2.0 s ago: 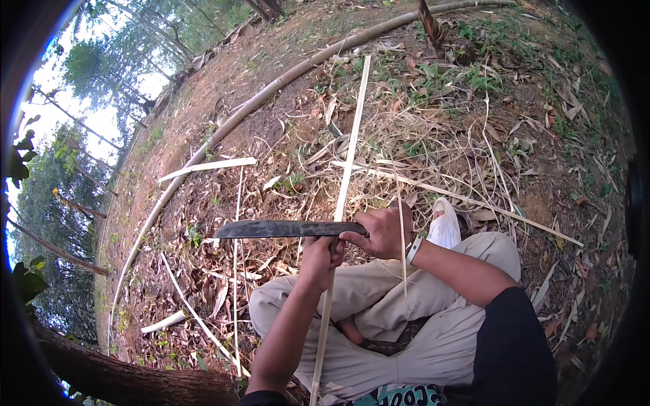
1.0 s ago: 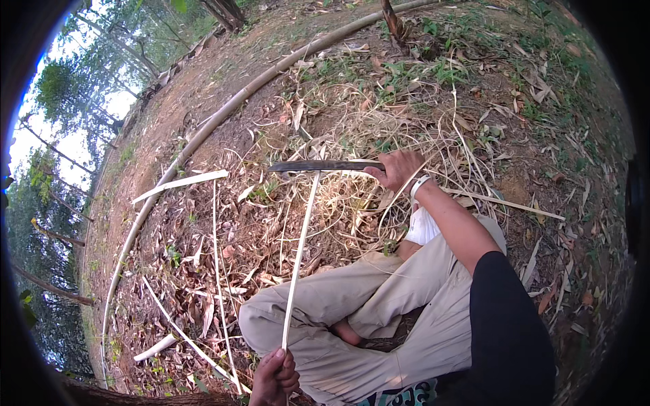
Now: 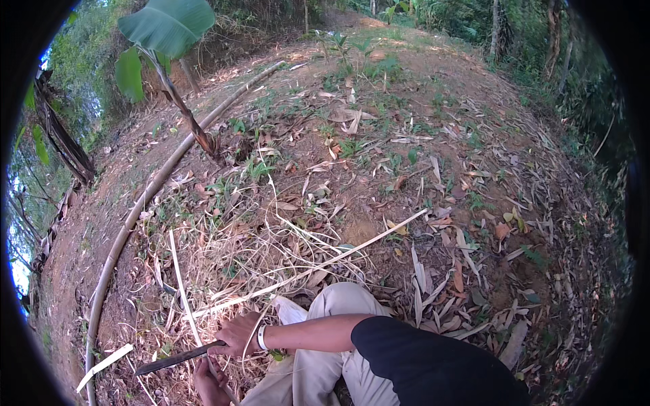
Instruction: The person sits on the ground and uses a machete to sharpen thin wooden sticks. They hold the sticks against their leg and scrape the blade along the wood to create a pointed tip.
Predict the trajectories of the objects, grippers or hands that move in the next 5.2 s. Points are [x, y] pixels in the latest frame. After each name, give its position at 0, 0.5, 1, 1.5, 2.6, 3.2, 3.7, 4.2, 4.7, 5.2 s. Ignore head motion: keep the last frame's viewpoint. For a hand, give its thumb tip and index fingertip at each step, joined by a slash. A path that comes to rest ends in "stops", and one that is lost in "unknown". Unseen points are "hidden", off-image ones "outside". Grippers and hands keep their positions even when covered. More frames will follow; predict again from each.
machete with dark blade: [191, 354] [196, 375] [194, 292] [183, 375] [198, 400] outside [202, 322] [173, 360] outside [182, 274]
thin bamboo strip: [199, 343] [195, 354] [219, 401] [209, 401] outside [208, 404] outside outside [209, 398] outside
left hand: [203, 360]/[208, 362] [201, 371]/[206, 372] outside outside outside outside outside outside outside outside
right hand: [212, 351]/[231, 339] [215, 366]/[233, 350] [210, 297]/[235, 296] [209, 368]/[227, 357] [223, 387]/[234, 372] [241, 394]/[245, 370] [223, 310]/[241, 300] [207, 356]/[225, 346] [233, 399]/[242, 378] [207, 293]/[229, 301]

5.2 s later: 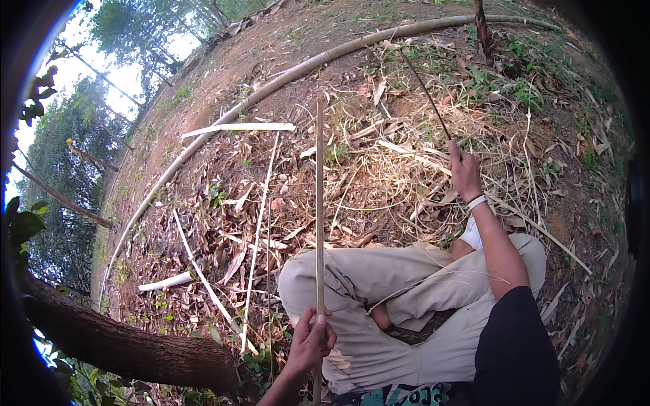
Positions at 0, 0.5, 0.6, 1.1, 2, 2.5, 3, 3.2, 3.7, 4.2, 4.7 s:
machete with dark blade: [437, 112] [341, 248] [339, 250] [392, 182] [355, 232] [447, 128] [357, 224] [364, 243] [389, 223] [362, 221] [357, 268]
thin bamboo strip: [320, 264] [365, 228] [364, 229] [338, 295] [373, 222] [360, 280] [372, 237] [383, 229] [361, 254] [366, 252] [368, 247]
left hand: [323, 315]/[332, 313] [356, 241]/[362, 249] [356, 245]/[361, 255] [319, 331]/[326, 345] [373, 242]/[373, 253] [330, 350]/[338, 357] [367, 237]/[373, 247] [377, 242]/[381, 254] [353, 281]/[357, 302] [362, 267]/[368, 276] [358, 284]/[360, 295]
right hand: [449, 145]/[451, 168] [380, 255]/[403, 247] [381, 253]/[403, 244] [419, 190]/[436, 191] [394, 239]/[416, 231] [453, 143]/[461, 160] [398, 235]/[420, 232] [403, 249]/[427, 238] [426, 224]/[444, 214] [402, 231]/[420, 229] [395, 257]/[417, 239]

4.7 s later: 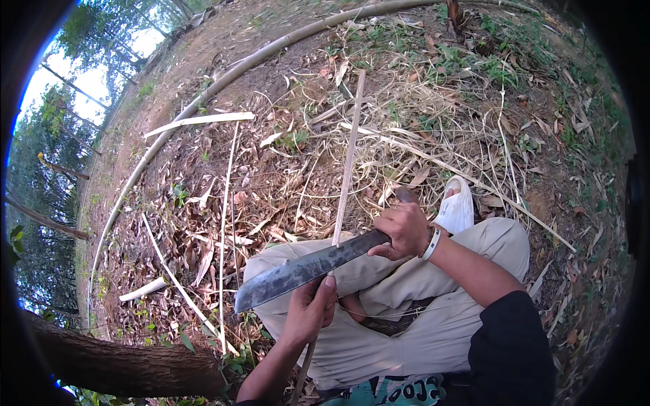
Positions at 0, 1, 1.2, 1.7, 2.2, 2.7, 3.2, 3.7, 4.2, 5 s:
machete with dark blade: [327, 261] [315, 221] [321, 248] [364, 196] [376, 173] [407, 92] [308, 237] [436, 101] [297, 247] [417, 79]
thin bamboo strip: [336, 239] [339, 213] [341, 223] [319, 271] [298, 304] [282, 251] [343, 206] [350, 272] [322, 223] [306, 270]
left hand: [328, 280]/[332, 291] [331, 228]/[338, 247] [329, 254]/[335, 275] [302, 321]/[310, 341] [273, 368]/[279, 387] [281, 285]/[288, 287] [336, 235]/[343, 238] [327, 336]/[333, 339] [320, 251]/[326, 254] [301, 308]/[310, 309]
right hand: [367, 247]/[390, 225] [363, 230]/[385, 219] [366, 242]/[388, 220] [398, 196]/[418, 180] [408, 165]/[427, 161] [430, 140]/[431, 156] [358, 241]/[379, 222] [439, 113]/[444, 140] [347, 248]/[373, 231] [426, 125]/[419, 148]

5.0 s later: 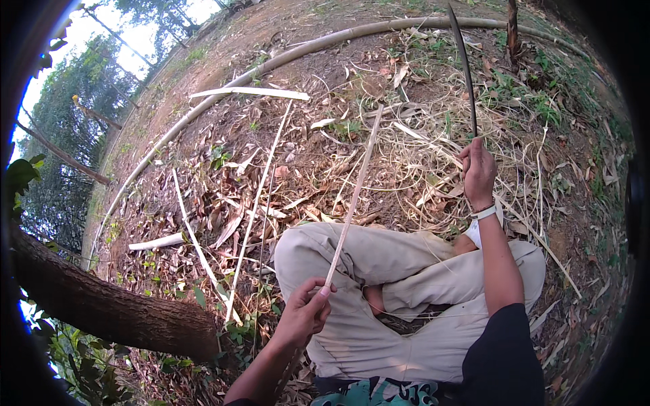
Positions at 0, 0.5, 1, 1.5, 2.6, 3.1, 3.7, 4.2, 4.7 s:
machete with dark blade: [471, 96] [344, 209] [284, 271] [288, 279] [281, 249] [295, 266] [303, 287] [301, 288] [380, 155]
thin bamboo strip: [338, 252] [341, 241] [298, 260] [298, 268] hidden [308, 264] [311, 309] [307, 353] [262, 382]
left hand: [326, 288]/[334, 291] [336, 258]/[343, 272] [300, 276]/[307, 285] [296, 286]/[300, 301] outside [309, 271]/[314, 284] [307, 339]/[312, 353] outside outside
right hand: [473, 139]/[462, 159] [389, 241]/[405, 240] [308, 275]/[341, 266] [312, 282]/[348, 268] [312, 264]/[344, 255] [325, 272]/[358, 266] [327, 288]/[359, 269] [331, 291]/[358, 267] [402, 204]/[419, 215]

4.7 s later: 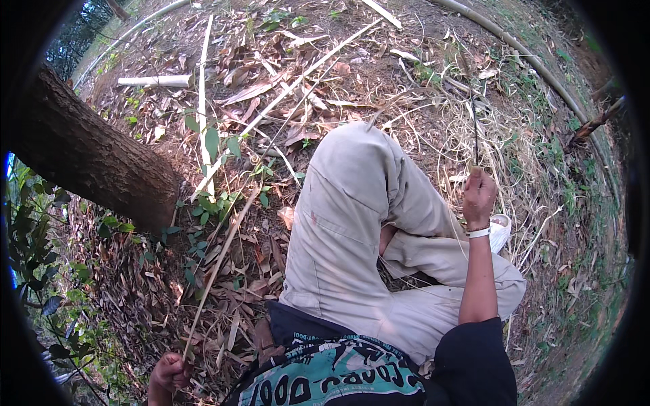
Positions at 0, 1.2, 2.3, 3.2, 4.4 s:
machete with dark blade: [474, 122] [320, 169] [353, 120] [328, 142] [313, 174]
thin bamboo strip: [211, 279] [335, 192] [320, 212] [305, 241] [345, 183]
left hand: [181, 359]/[188, 371] [332, 198]/[329, 220] [302, 243]/[297, 254] [288, 288]/[280, 301] [344, 192]/[343, 195]
right hand: [470, 172]/[467, 190] [357, 188]/[390, 191] [387, 170]/[404, 183] [366, 170]/[394, 185] [356, 197]/[389, 200]

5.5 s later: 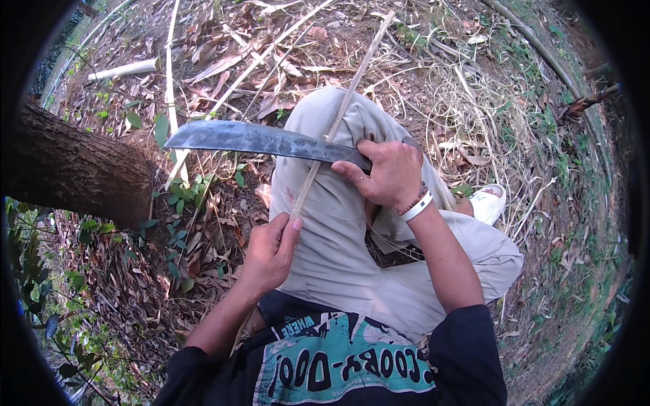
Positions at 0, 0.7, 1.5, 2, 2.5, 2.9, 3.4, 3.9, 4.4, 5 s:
machete with dark blade: [292, 145] [300, 121] [297, 138] [299, 110] [462, 84] [308, 108] [293, 139] [282, 144] [292, 122] [435, 60]
thin bamboo strip: [301, 201] [314, 169] [280, 230] [189, 265] [299, 175] [314, 148] [313, 162] [269, 232] [247, 305] [305, 156]
left hand: [299, 222]/[291, 238] [317, 150]/[323, 173] [265, 285]/[263, 292] [208, 329]/[213, 333] [291, 179]/[305, 205] [321, 137]/[325, 163] [319, 161]/[314, 168] [260, 278]/[254, 287] [221, 356]/[219, 359] [289, 191]/[291, 211]
right hand: [334, 167]/[370, 166] [344, 150]/[378, 162] [332, 162]/[371, 163] [343, 144]/[371, 155] [470, 95]/[450, 126] [349, 137]/[377, 153] [326, 160]/[361, 161] [319, 168]/[359, 164] [341, 147]/[373, 155] [447, 102]/[433, 138]

